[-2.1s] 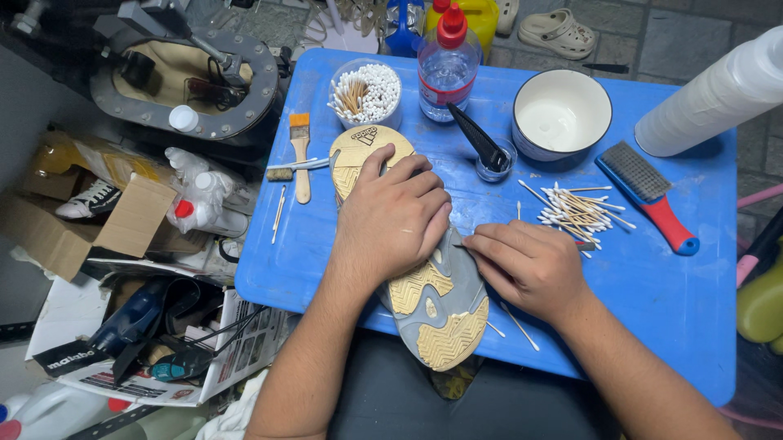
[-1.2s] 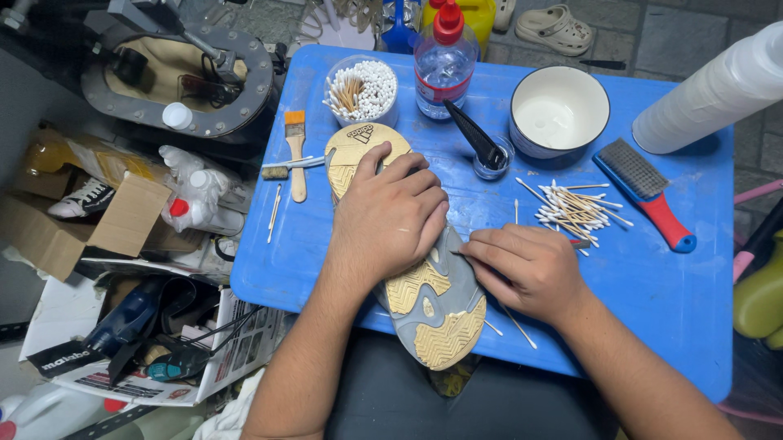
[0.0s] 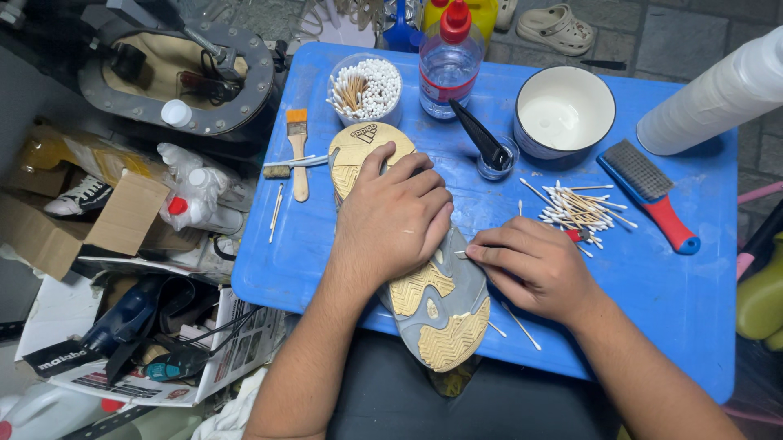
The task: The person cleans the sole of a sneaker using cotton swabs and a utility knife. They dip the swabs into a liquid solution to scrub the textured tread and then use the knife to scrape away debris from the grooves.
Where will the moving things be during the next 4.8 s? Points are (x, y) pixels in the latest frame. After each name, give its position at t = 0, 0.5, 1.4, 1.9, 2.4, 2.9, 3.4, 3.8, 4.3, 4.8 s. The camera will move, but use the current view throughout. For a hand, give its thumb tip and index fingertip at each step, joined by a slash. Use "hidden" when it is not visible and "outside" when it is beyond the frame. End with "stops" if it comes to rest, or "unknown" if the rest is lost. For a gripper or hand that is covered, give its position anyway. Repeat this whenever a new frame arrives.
right hand: (483, 265)/(471, 247) (482, 265)/(470, 248) (482, 257)/(475, 243) (472, 250)/(472, 238) (475, 242)/(473, 231) (472, 245)/(471, 234) (472, 244)/(471, 235) (470, 250)/(468, 237) (469, 258)/(467, 245) (473, 265)/(469, 251)

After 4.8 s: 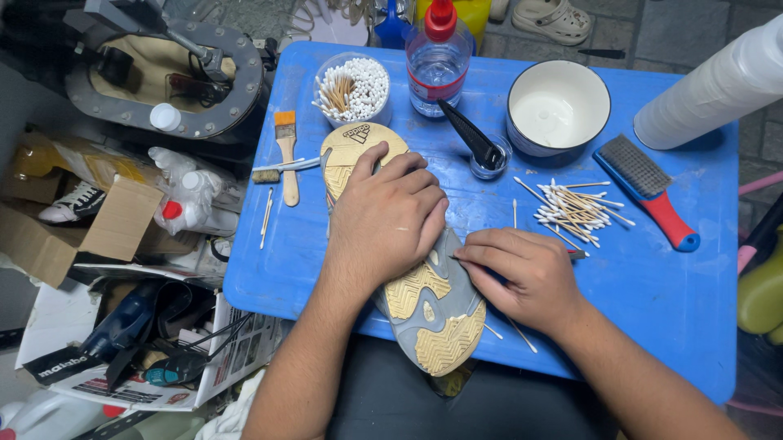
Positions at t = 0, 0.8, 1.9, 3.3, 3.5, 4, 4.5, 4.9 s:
right hand: (467, 264)/(463, 251) (471, 270)/(455, 252) (473, 266)/(458, 248) (467, 263)/(462, 248) (472, 269)/(468, 258) (470, 256)/(466, 245) (468, 265)/(450, 248) (476, 251)/(465, 237)

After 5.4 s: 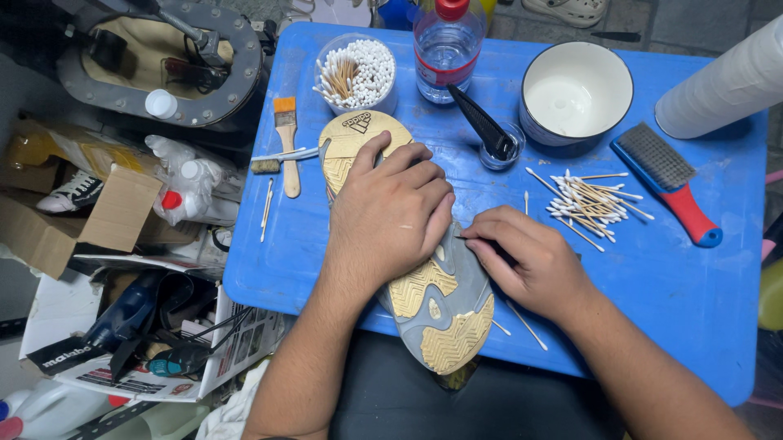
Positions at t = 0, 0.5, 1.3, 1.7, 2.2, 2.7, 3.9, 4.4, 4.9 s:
utility knife with red slider: (519, 247) (522, 245) (532, 242) (528, 247) (541, 236) (552, 228) (537, 235) (513, 215) (501, 213)
left hand: (449, 200)/(437, 191) (448, 199)/(437, 189) (449, 198)/(437, 190) (449, 198)/(437, 190) (450, 196)/(437, 188) (455, 192)/(441, 186) (453, 191)/(440, 184) (441, 210)/(435, 198) (433, 217)/(435, 202)
right hand: (471, 247)/(470, 233) (471, 237)/(469, 224) (466, 241)/(466, 228) (466, 244)/(466, 232) (469, 240)/(470, 227) (470, 234)/(474, 224) (475, 246)/(471, 231) (471, 252)/(453, 227) (471, 249)/(446, 237)

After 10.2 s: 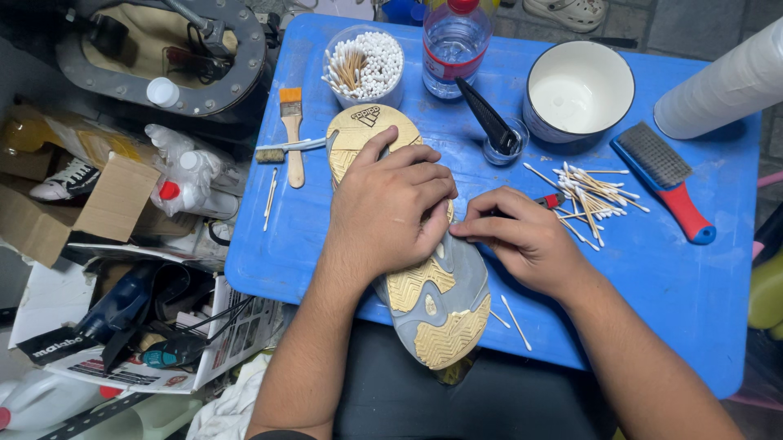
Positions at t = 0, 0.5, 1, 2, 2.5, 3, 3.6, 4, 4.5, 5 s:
grey sneaker with tan sole: (406, 236) (410, 231) (415, 233) (417, 230) (413, 236) (413, 218) (419, 223) stops
utility knife with red slider: (510, 216) (555, 207) (587, 175) (611, 271) stops
wooden cotton swab: hidden hidden hidden hidden hidden (587, 195) (515, 142) (549, 177) (501, 243) (495, 242)
left hand: (443, 206)/(447, 192) (441, 196)/(437, 187) (448, 236)/(459, 220) (396, 137)/(389, 95) (363, 165)/(378, 121) (350, 158)/(354, 118) (359, 157)/(367, 152) (354, 161)/(363, 158) stops
right hand: (474, 243)/(456, 227) (519, 204)/(522, 194) (576, 168)/(573, 140) (570, 258)/(570, 244) (585, 220)/(594, 216) (595, 197)/(600, 191) (539, 157)/(523, 144) (563, 182)/(553, 164) (522, 243)/(501, 235) (513, 237)/(495, 232)

